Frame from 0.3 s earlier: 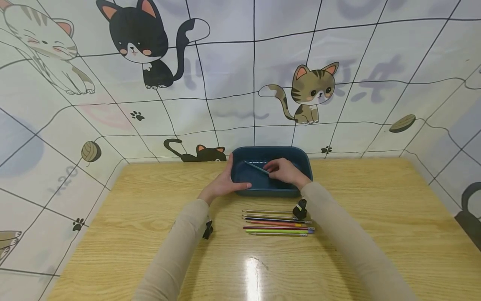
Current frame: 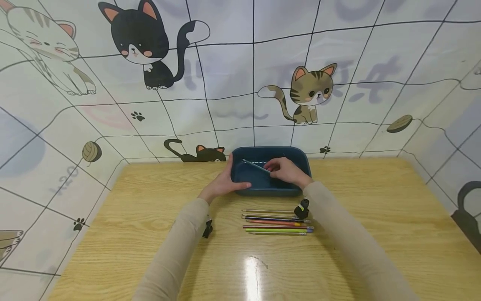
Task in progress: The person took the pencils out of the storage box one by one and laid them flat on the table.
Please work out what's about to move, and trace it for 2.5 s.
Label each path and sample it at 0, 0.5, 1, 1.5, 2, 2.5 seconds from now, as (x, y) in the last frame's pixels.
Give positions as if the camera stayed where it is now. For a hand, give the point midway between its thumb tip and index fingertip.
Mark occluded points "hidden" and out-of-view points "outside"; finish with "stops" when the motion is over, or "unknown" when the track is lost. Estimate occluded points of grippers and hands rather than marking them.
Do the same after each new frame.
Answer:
light blue pencil: (262, 169) (265, 172) (275, 186) (283, 211) (281, 230) (281, 235)
left hand: (243, 168) (243, 168) (243, 168) (240, 167) (234, 171) (231, 178)
right hand: (270, 172) (277, 177) (290, 191) (296, 213) (294, 229) (293, 236)

